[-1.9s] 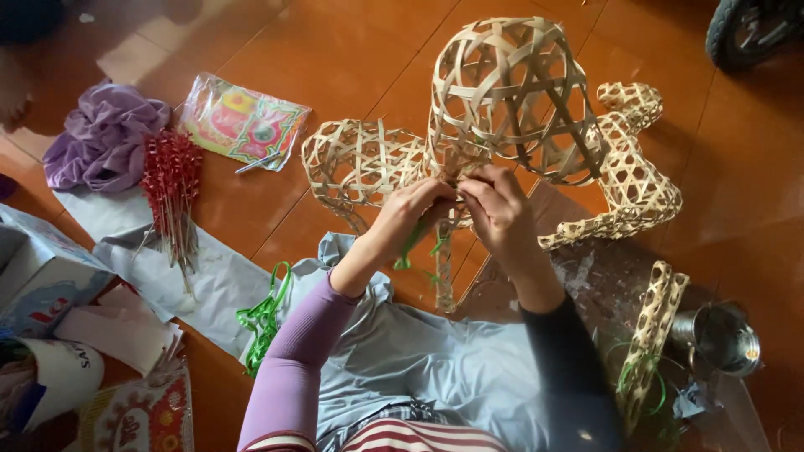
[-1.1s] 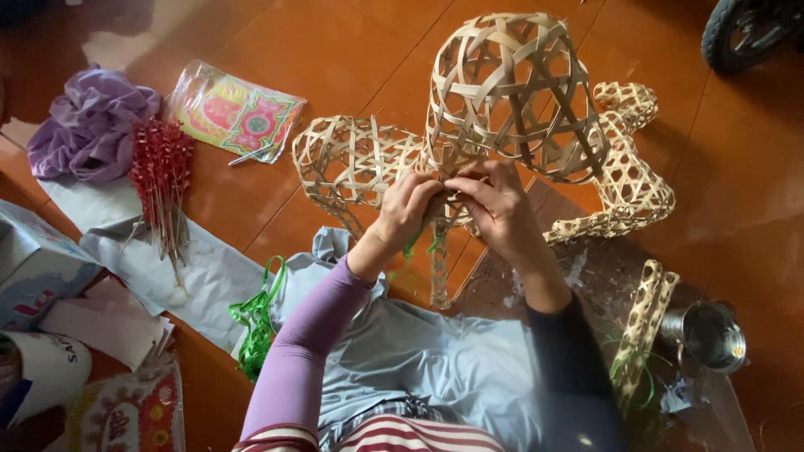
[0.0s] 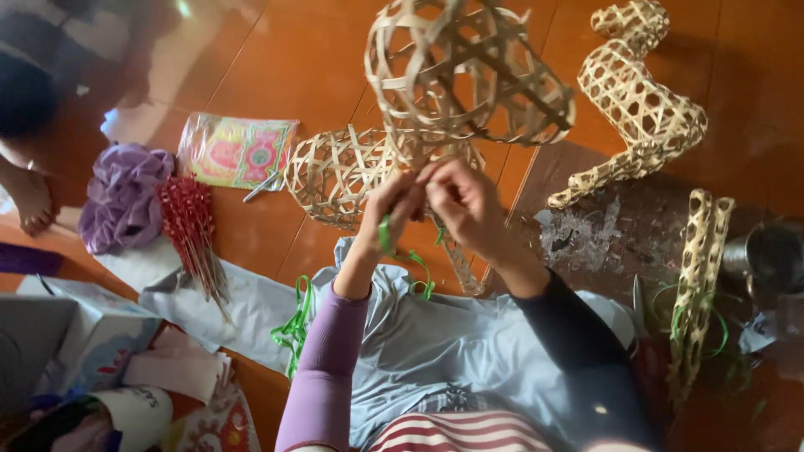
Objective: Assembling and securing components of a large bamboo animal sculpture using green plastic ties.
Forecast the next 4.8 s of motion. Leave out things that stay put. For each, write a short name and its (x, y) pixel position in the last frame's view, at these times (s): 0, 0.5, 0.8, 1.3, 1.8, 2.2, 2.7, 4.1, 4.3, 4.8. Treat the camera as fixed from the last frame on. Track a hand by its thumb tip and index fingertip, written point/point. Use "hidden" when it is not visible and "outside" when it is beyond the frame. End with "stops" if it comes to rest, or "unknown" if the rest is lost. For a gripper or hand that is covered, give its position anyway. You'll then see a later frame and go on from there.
green plastic tie strip: (387, 234) (419, 238) (409, 210) (452, 236) (452, 221) (476, 229) (459, 223) (458, 216) (456, 217) (478, 207)
left hand: (415, 192)/(421, 195) (408, 200)/(400, 192) (407, 197)/(403, 187) (404, 200)/(406, 194) (401, 188)/(399, 175) (422, 197)/(417, 186) (411, 186)/(403, 176) (411, 191)/(394, 182) (421, 196)/(404, 184) (422, 194)/(411, 190)
right hand: (440, 181)/(441, 186) (411, 196)/(412, 181) (416, 209)/(421, 198) (420, 216)/(401, 190) (419, 206)/(415, 191) (426, 195)/(422, 183) (426, 206)/(418, 192) (418, 188)/(414, 180) (417, 187)/(412, 180) (424, 164)/(412, 155)

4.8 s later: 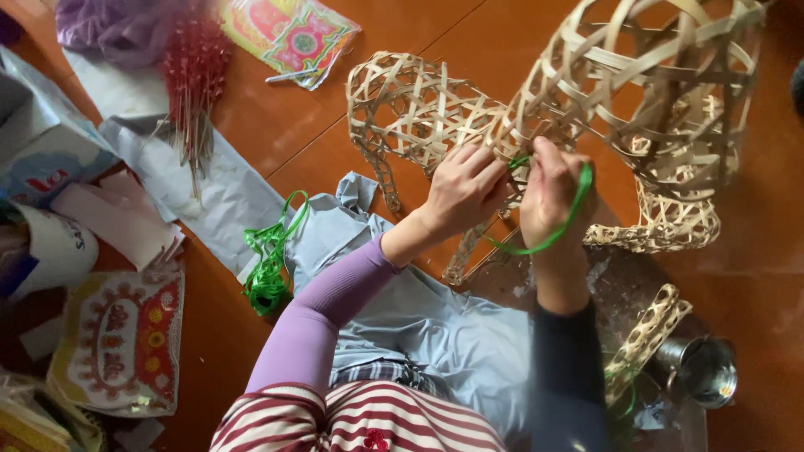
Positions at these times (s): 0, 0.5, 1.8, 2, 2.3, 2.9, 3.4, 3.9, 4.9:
large woven bamboo animal sculpture: (540, 113) (545, 108) (501, 86) (502, 91) (503, 94) (508, 99) (517, 106) (524, 107) (539, 105)
red-handled scissors: hidden hidden hidden (586, 340) (608, 353) (531, 343) (539, 357) (507, 249) (539, 277)
green plastic tie strip: (565, 223) (501, 285) (467, 165) (464, 162) (463, 159) (473, 165) (480, 170) (486, 177) (457, 193)
left hand: (507, 180)/(501, 171) (502, 180)/(494, 175) (466, 178)/(462, 165) (460, 176)/(458, 162) (456, 177)/(453, 165) (467, 189)/(464, 170) (467, 188)/(460, 184) (470, 194)/(466, 192) (452, 200)/(452, 195)
right hand: (536, 153)/(540, 140) (494, 214)/(498, 195) unknown

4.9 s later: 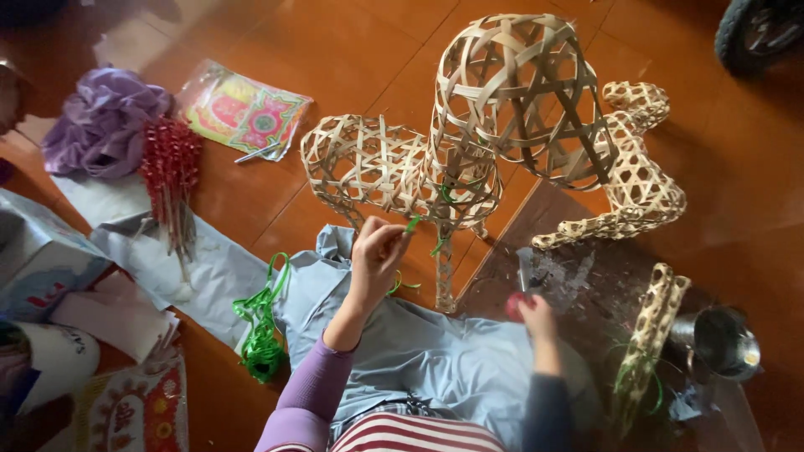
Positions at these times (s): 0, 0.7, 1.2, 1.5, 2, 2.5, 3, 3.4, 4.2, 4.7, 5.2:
red-handled scissors: (523, 289) (560, 320) stops
green plastic tie strip: (410, 229) (458, 175) (464, 190) (462, 198) (465, 231) (486, 213) (479, 204) (462, 213) (459, 217) (455, 220) (431, 242)
left hand: (407, 236)/(406, 231) (434, 169)/(433, 157) (454, 172)/(454, 162) (451, 183)/(466, 168) (461, 178)/(465, 174) (460, 178)/(461, 173) (459, 179)/(461, 171) (463, 183)/(466, 172) (455, 209)/(453, 199) (463, 213)/(467, 196) (457, 229)/(457, 216)
right hand: (517, 301)/(523, 294) (480, 188)/(491, 156) (474, 178)/(469, 166) (475, 181)/(475, 157) (464, 244)/(487, 201) (505, 226)/(506, 222) (503, 197)/(503, 201) (480, 186)/(463, 189) (474, 198)/(480, 209) (485, 228)/(477, 212) (468, 218)/(479, 214)

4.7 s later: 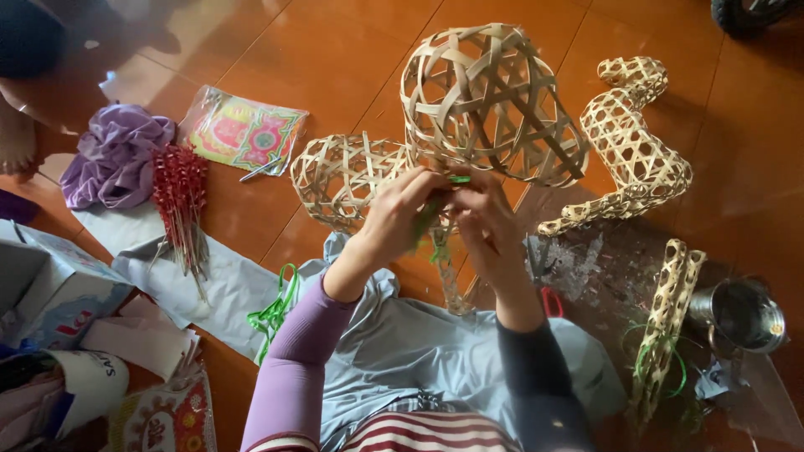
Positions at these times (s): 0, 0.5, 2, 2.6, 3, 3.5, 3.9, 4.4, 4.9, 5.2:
large woven bamboo animal sculpture: (437, 138) (441, 145) (448, 150) (450, 147) (446, 149) (442, 156) (445, 157) (458, 157) (419, 147) (399, 153)
green plastic tie strip: (433, 207) (416, 232) (390, 244) (477, 224) (494, 237) (485, 234) (510, 243) (518, 239) (460, 222) (428, 223)
left hand: (444, 201)/(444, 183) (440, 216)/(437, 204) (427, 215)/(426, 216) (438, 210)/(444, 196) (445, 221)/(454, 201) (444, 209)/(441, 173) (448, 217)/(438, 197) (438, 218)/(436, 215) (427, 213)/(416, 207) (388, 223)/(380, 215)
right hand: (459, 210)/(451, 197) (451, 205)/(459, 200) (456, 206)/(459, 212) (448, 221)/(458, 211) (461, 218)/(454, 198) (447, 215)/(452, 197) (458, 205)/(455, 201) (484, 209)/(494, 194) (445, 319)/(441, 308) (529, 301)/(555, 271)

